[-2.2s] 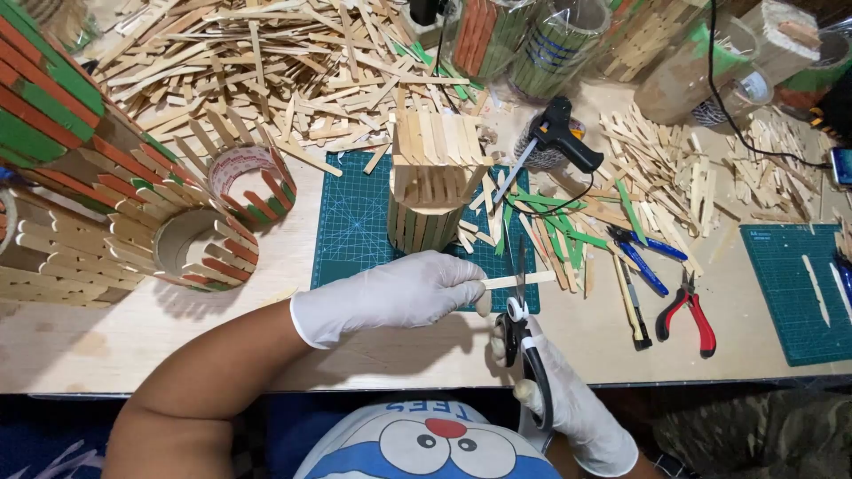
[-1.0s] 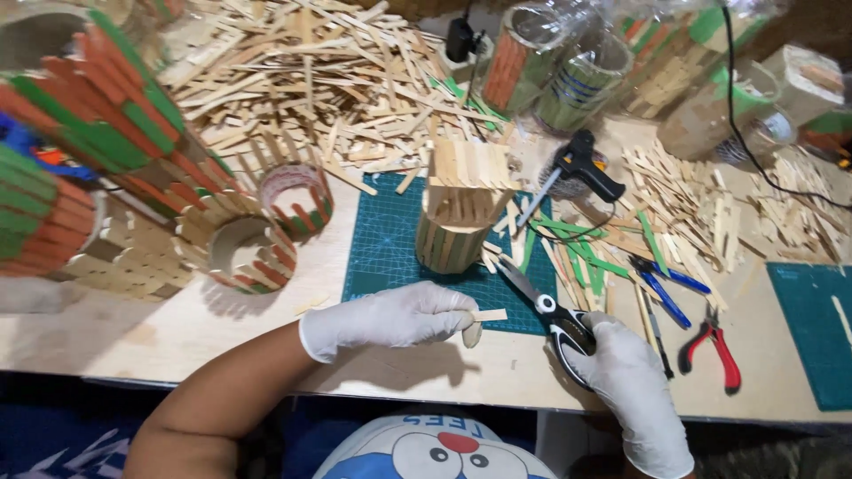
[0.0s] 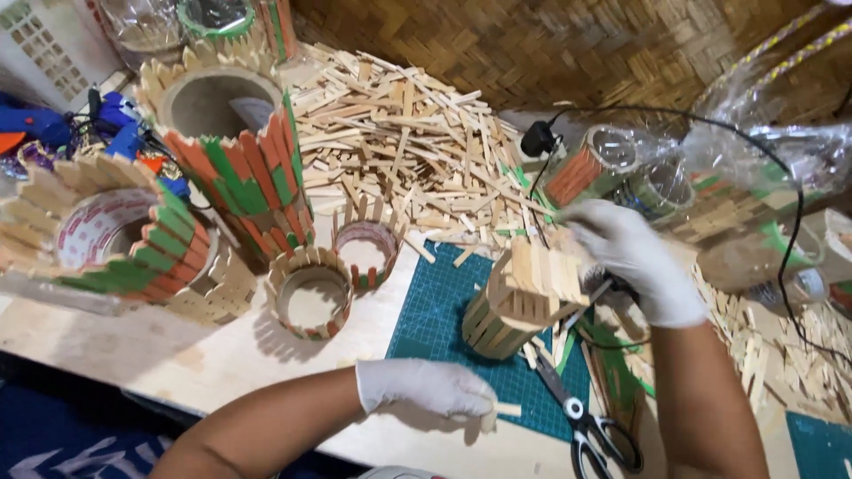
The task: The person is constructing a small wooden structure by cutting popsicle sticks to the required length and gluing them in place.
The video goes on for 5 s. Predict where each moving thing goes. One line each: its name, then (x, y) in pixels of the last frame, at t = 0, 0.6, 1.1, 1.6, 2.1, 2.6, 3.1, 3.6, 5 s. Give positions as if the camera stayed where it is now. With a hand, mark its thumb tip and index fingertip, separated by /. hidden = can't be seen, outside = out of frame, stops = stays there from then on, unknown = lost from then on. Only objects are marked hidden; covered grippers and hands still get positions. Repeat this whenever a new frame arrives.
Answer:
short popsicle stick piece: (506, 408) (505, 398) (504, 397) (505, 398) (504, 397) (514, 371) (517, 370) (516, 385) (516, 377)
plain popsicle stick: hidden hidden hidden (456, 185) (481, 155) (674, 276) (537, 385) (539, 384) (538, 365)
left hand: (488, 417)/(483, 439) (489, 398)/(484, 421) (488, 399)/(484, 420) (488, 400)/(482, 416) (488, 398)/(486, 422) (503, 375)/(503, 399) (499, 377)/(510, 392) (497, 393)/(510, 409) (499, 384)/(517, 395)
right hand: (567, 229)/(556, 216) (478, 210)/(479, 210) (460, 212)/(450, 195) (458, 197)/(450, 195) (500, 134)/(503, 122) (745, 258)/(739, 249) (580, 371)/(581, 377) (572, 372)/(575, 372) (534, 369)/(531, 349)

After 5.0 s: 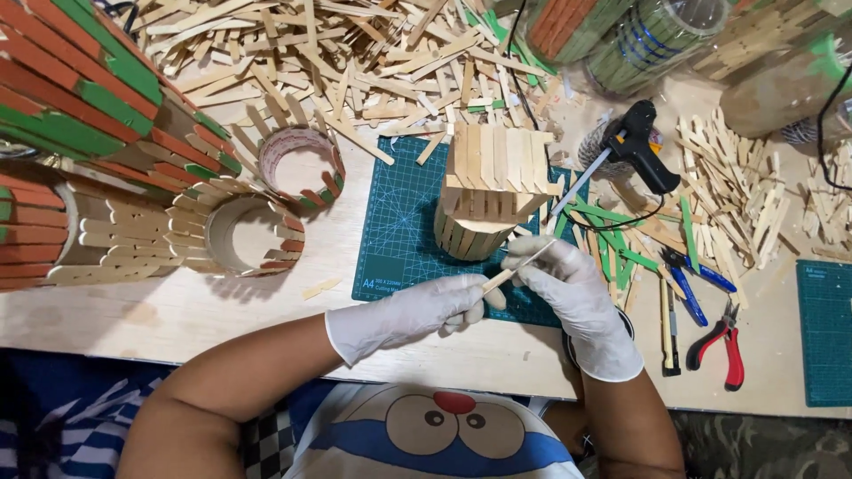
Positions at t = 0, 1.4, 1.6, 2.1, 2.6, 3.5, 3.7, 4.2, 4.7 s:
plain popsicle stick: (520, 265) (527, 269) (528, 269) (527, 273) (532, 277) (548, 278) (551, 280) (549, 283) (550, 291)
left hand: (478, 291)/(499, 299) (487, 307)/(493, 294) (488, 309)/(496, 297) (488, 311)/(494, 299) (491, 314)/(498, 290) (486, 308)/(495, 276) (485, 306)/(496, 282) (486, 314)/(501, 289) (487, 316)/(500, 291)
right hand: (516, 269)/(512, 248) (529, 260)/(528, 241) (531, 260)/(530, 241) (526, 268)/(527, 251) (525, 279)/(530, 251) (542, 280)/(553, 262) (544, 283)/(556, 263) (542, 287)/(553, 275) (546, 293)/(555, 285)

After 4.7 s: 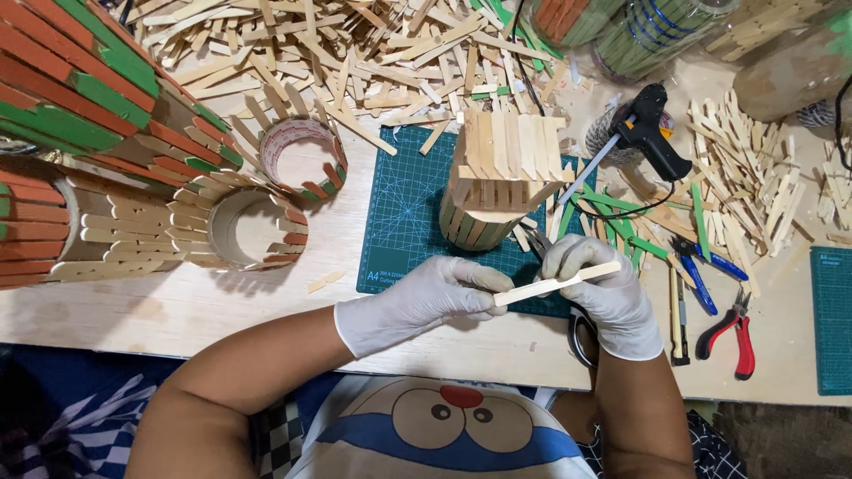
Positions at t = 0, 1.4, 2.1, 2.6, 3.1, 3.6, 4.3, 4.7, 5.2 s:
plain popsicle stick: (556, 282) (558, 286) (547, 311) (557, 302) (558, 291) (561, 289) (561, 292) (560, 292) (555, 307)
left hand: (492, 308)/(505, 283) (489, 300)/(500, 276) (522, 308)/(537, 338) (522, 302)/(542, 329) (520, 321)/(530, 297) (508, 303)/(518, 285) (519, 296)/(525, 309) (523, 312)/(532, 315) (534, 309)/(539, 342)
right hand: (553, 284)/(561, 276) (564, 286)/(569, 282) (551, 318)/(546, 306) (561, 305)/(558, 294) (562, 295)/(559, 280) (555, 294)/(561, 271) (545, 298)/(552, 281) (541, 298)/(544, 278) (545, 309)/(553, 295)

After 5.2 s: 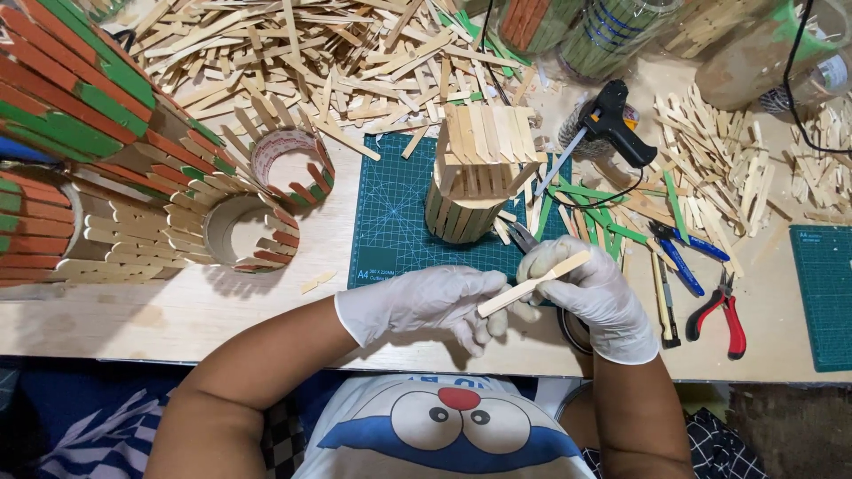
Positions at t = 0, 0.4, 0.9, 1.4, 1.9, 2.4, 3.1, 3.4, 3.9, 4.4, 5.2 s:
black and white scissors: (566, 317) (566, 317) (566, 317) (566, 317) (566, 317) (566, 317) (566, 317) (566, 317) (566, 317) (561, 273) (582, 296)
plain popsicle stick: (532, 283) (552, 285) (547, 294) (542, 305) (532, 294) (536, 293) (545, 292) (541, 299) (536, 281) (522, 253) (519, 251)
left hand: (511, 285)/(519, 317) (494, 300)/(515, 315) (502, 324)/(515, 332) (498, 338)/(511, 346) (508, 316)/(523, 343) (504, 294)/(527, 323) (497, 321)/(519, 320) (494, 329)/(517, 329) (507, 306)/(518, 327) (492, 283)/(494, 302) (492, 274)/(492, 297)
right hand: (524, 288)/(531, 274) (550, 293)/(556, 284) (545, 298)/(548, 288) (541, 310)/(543, 301) (521, 304)/(516, 296) (532, 295)/(533, 284) (545, 296)/(549, 284) (539, 305)/(543, 294) (521, 293)/(524, 280) (577, 324)/(580, 287) (603, 340)/(597, 320)

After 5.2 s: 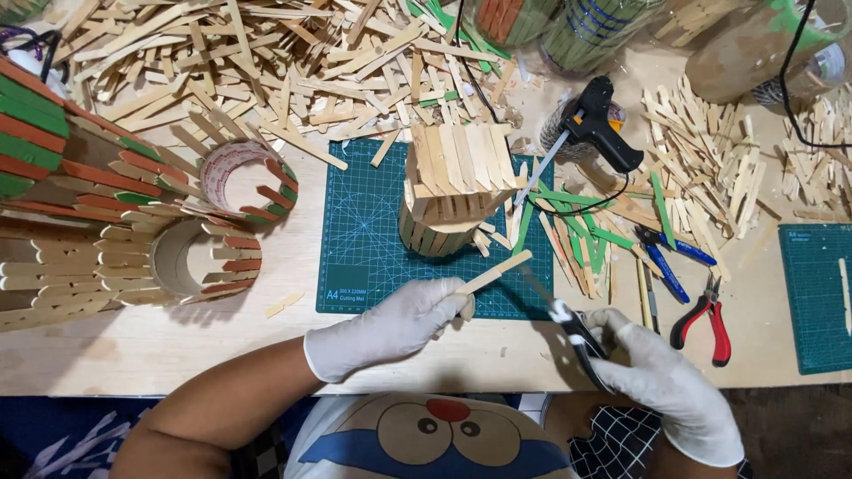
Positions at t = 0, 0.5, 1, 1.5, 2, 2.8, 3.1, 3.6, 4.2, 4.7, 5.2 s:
black and white scissors: (562, 314) (563, 338) (534, 324) (529, 324) (537, 331) (559, 317) (567, 293) (570, 293) (562, 295) stops
plain popsicle stick: (494, 273) (498, 292) (508, 299) (506, 302) (511, 308) (495, 316) (481, 314) (373, 233) (374, 222) stops
left hand: (465, 298)/(466, 323) (460, 312)/(463, 329) (470, 324)/(472, 347) (473, 327)/(474, 351) (479, 329)/(479, 355) (480, 334)/(478, 359) (459, 330)/(459, 357) (369, 254)/(385, 278) (369, 241)/(386, 262) (363, 233)/(384, 260) (361, 231)/(381, 259)
right hand: (582, 362)/(576, 338) (560, 377)/(561, 338) (534, 372)/(523, 340) (528, 368)/(515, 335) (543, 378)/(548, 327) (557, 355)/(565, 348) (563, 335)/(594, 329) (576, 331)/(601, 329) (410, 64)/(402, 50) (386, 76)/(379, 76) (406, 74)/(390, 71)

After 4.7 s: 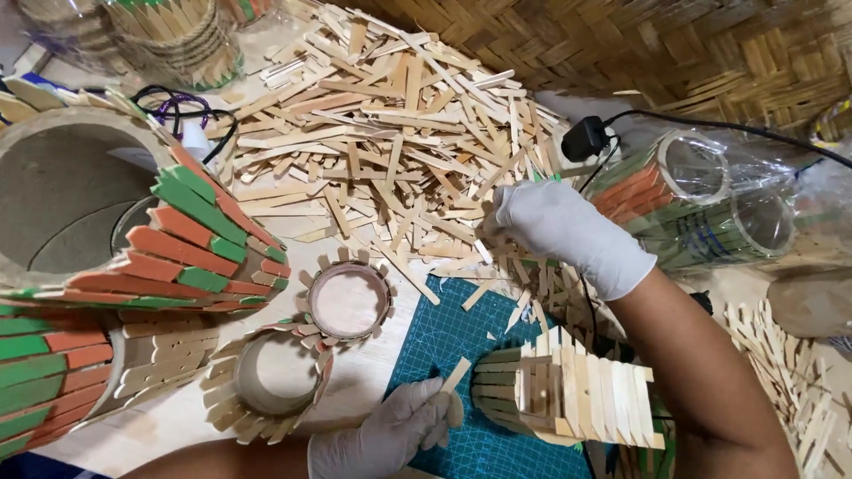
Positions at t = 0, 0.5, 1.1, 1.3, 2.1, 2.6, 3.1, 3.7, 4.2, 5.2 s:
plain popsicle stick: (455, 375) (455, 376) (460, 377) (459, 375) (479, 451) outside outside outside outside outside
narrow popsicle stick: hidden hidden (491, 226) (518, 175) (626, 221) outside outside (723, 309) hidden hidden
long popsicle stick: (409, 273) (409, 273) (409, 273) (409, 273) (409, 273) (409, 273) (409, 273) (409, 273) (420, 288) (721, 290)
left hand: (443, 386)/(456, 422) (445, 389)/(456, 425) (445, 388)/(460, 424) (445, 379)/(460, 425) (467, 469)/outside outside outside outside outside outside
right hand: (500, 232)/(493, 229) (516, 234)/(500, 223) (483, 237)/(496, 234) (511, 191)/(503, 168) (675, 254)/(630, 198) outside outside (767, 317)/(727, 264) (438, 281)/(410, 284) (738, 363)/(761, 284)

